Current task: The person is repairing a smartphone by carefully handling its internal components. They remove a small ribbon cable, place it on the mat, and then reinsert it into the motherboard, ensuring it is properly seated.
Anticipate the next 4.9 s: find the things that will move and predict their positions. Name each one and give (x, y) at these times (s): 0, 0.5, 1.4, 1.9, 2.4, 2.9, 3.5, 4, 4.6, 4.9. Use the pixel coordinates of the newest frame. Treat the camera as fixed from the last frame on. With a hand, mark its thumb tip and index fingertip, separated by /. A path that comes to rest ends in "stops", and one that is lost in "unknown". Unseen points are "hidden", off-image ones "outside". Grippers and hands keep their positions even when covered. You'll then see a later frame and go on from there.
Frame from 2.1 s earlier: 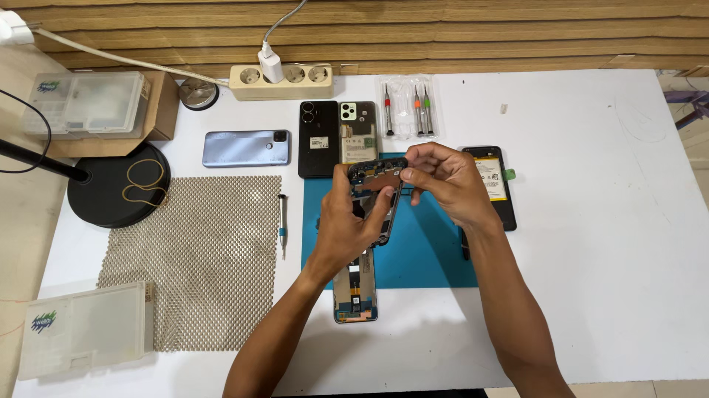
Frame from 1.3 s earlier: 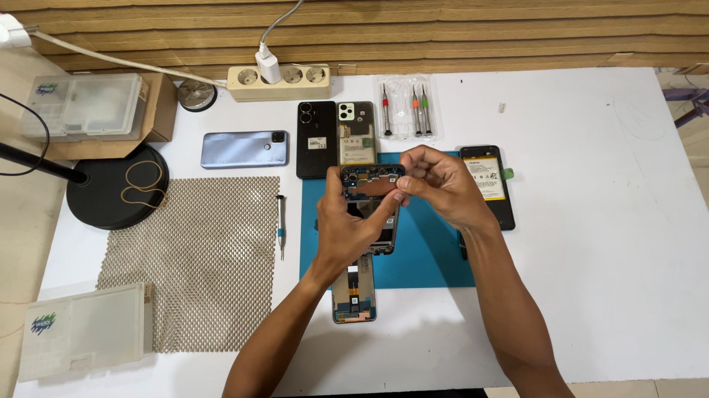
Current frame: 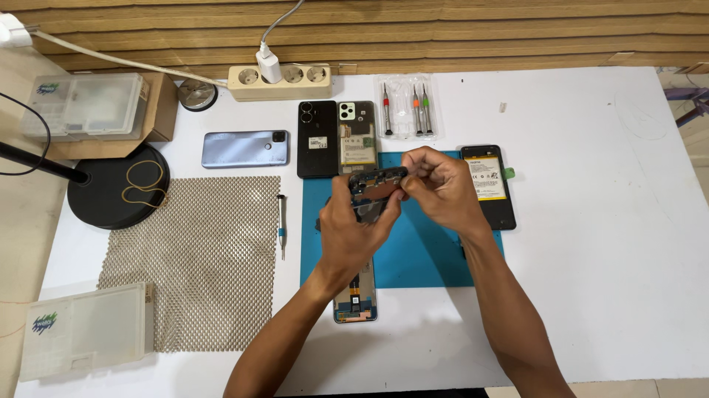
phone midframe with motherboard: (372, 201) (368, 204) (369, 202) (368, 202) (373, 200) (369, 210) (359, 212) (363, 215) stops
left hand: (400, 194)/(370, 181) (397, 192)/(368, 173) (396, 191)/(367, 180) (397, 192)/(367, 179) (396, 193)/(366, 172) (391, 187)/(370, 174) (379, 184)/(351, 170) (382, 186)/(357, 173) (366, 178)/(346, 169) (369, 182)/(349, 171)
right hand: (403, 178)/(402, 175) (402, 179)/(402, 169) (399, 177)/(395, 165) (401, 176)/(396, 165) (400, 175)/(399, 169) (401, 179)/(398, 172) (391, 192)/(383, 179) (394, 188)/(390, 177) (396, 206)/(390, 177) (394, 201)/(390, 187)

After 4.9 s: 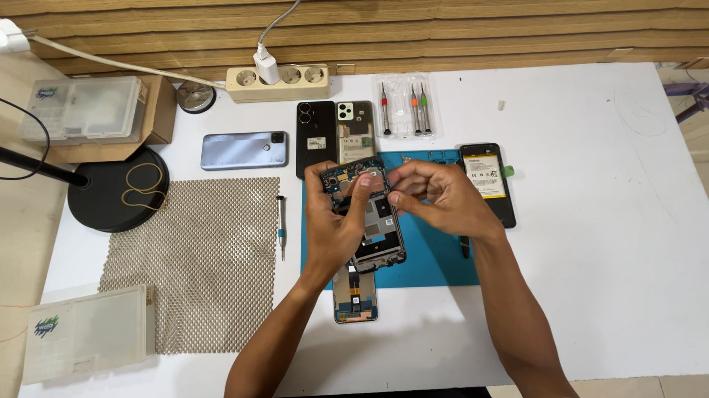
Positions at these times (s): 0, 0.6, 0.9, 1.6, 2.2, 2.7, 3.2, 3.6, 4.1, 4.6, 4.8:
phone midframe with motherboard: (363, 214) (365, 218) (365, 216) (367, 215) (375, 220) (378, 221) (394, 226) (387, 217) (393, 220) (385, 214) (382, 213)
left hand: (368, 182)/(348, 171) (373, 185)/(354, 174) (376, 186)/(356, 174) (383, 191)/(358, 177) (390, 198)/(364, 183) (390, 198)/(365, 184) (400, 197)/(374, 180) (392, 190)/(369, 176) (398, 196)/(375, 179) (387, 184)/(369, 173) (386, 182)/(371, 171)
right hand: (393, 200)/(389, 187) (393, 196)/(392, 185) (394, 191)/(392, 184) (393, 186)/(393, 186) (403, 185)/(412, 198) (402, 184)/(405, 193) (409, 177)/(418, 189) (404, 176)/(404, 182) (410, 175)/(413, 184) (405, 173)/(398, 172) (402, 175)/(398, 173)

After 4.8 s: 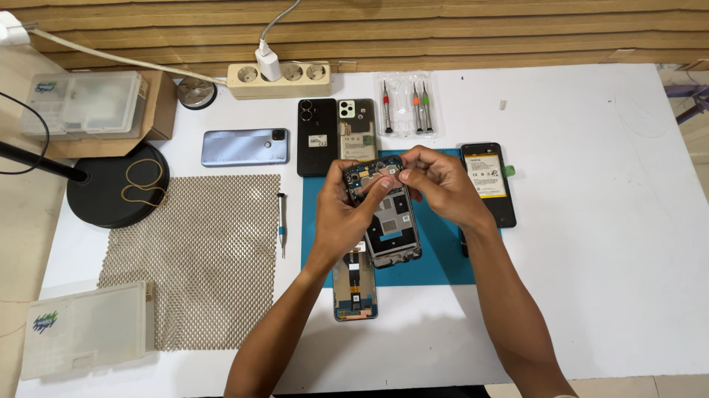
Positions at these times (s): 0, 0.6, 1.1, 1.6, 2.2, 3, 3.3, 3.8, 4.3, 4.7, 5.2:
phone midframe with motherboard: (383, 211) (381, 204) (384, 204) (406, 159) (421, 156) (362, 180) (366, 181) (378, 191) (387, 201) stops
small orange ribbon cable: hidden hidden hidden hidden hidden hidden hidden (423, 156) (410, 156) stops
left hand: (387, 181)/(372, 169) (380, 177)/(382, 169) (381, 181)/(385, 175) (374, 182)/(372, 166) (360, 169)/(373, 164) (356, 166)/(357, 148) (359, 167)/(360, 149) (374, 177)/(377, 157) (387, 189)/(391, 170) stops
right hand: (403, 173)/(399, 172) (397, 178)/(397, 168) (398, 180)/(400, 166) (439, 147)/(447, 129) (448, 144)/(453, 114) (390, 215)/(386, 200) (388, 213)/(394, 206) (430, 161)/(431, 154) (416, 160)/(413, 151) (414, 161)/(412, 153) (415, 160)/(417, 143)

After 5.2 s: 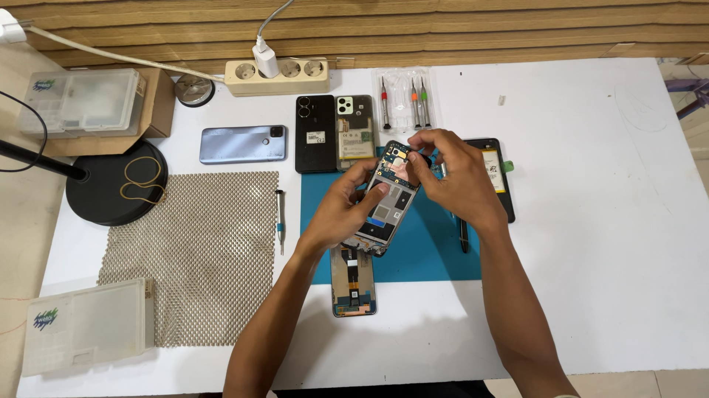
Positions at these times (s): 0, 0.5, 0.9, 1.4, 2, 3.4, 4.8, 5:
small orange ribbon cable: (408, 151) (411, 151) (413, 151) (417, 154) (413, 153) (376, 149) stops
left hand: (386, 187)/(390, 166) (390, 190)/(394, 165) (389, 191)/(393, 165) (391, 193)/(394, 167) (390, 188)/(393, 164) (376, 170)/(379, 165) stops
right hand: (413, 155)/(415, 138) (411, 158)/(412, 147) (416, 158)/(417, 143) (422, 157)/(420, 141) (415, 157)/(410, 150) (396, 174)/(400, 178) (402, 168)/(397, 164) (401, 167)/(395, 163)

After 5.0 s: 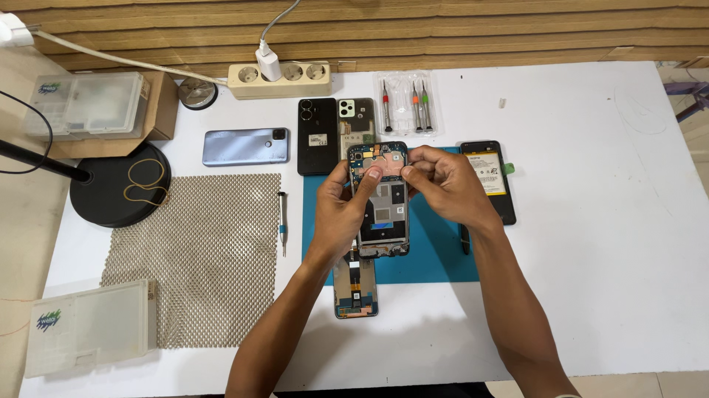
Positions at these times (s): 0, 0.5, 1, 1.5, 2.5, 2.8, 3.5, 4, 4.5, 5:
phone midframe with motherboard: (381, 199) (382, 198) (380, 197) (382, 198) (436, 166) (456, 169) (459, 173) (447, 194) (425, 221) (424, 222)
small orange ribbon cable: (377, 149) (377, 148) (376, 148) (378, 146) (473, 134) (494, 139) (500, 147) (482, 162) (445, 180) (444, 182)
left hand: (378, 174)/(381, 167) (380, 175)/(380, 167) (378, 174)/(380, 169) (380, 172)/(378, 176) (367, 180)/(365, 171) (372, 219)/(372, 213) (373, 194)/(365, 191) (394, 156)/(393, 150) (381, 179)/(381, 180) (379, 175)/(374, 176)
right hand: (404, 170)/(398, 166) (405, 166)/(395, 163) (403, 166)/(392, 158) (404, 164)/(395, 160) (468, 154)/(478, 133) (486, 158)/(497, 140) (492, 163)/(501, 146) (479, 176)/(481, 159) (447, 192)/(446, 178) (445, 194)/(444, 180)

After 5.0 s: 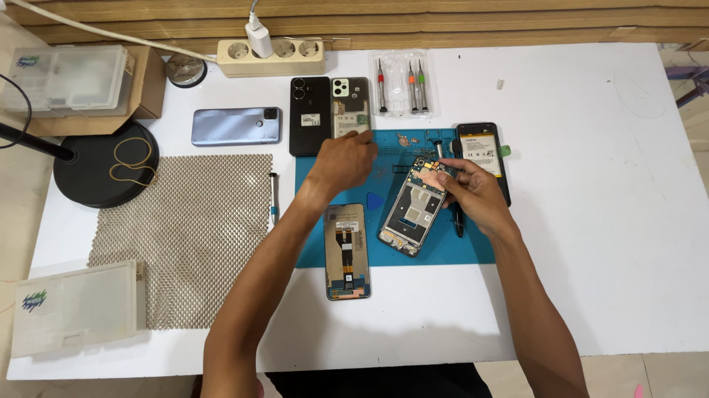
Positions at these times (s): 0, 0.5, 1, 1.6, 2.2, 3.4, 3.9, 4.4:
left hand: (371, 158)/(367, 159) (369, 162)/(365, 161) (377, 167)/(375, 167) (376, 163)/(373, 165) (383, 160)/(370, 158) (375, 166)/(363, 162) (352, 177)/(354, 172) (374, 201)/(371, 197)

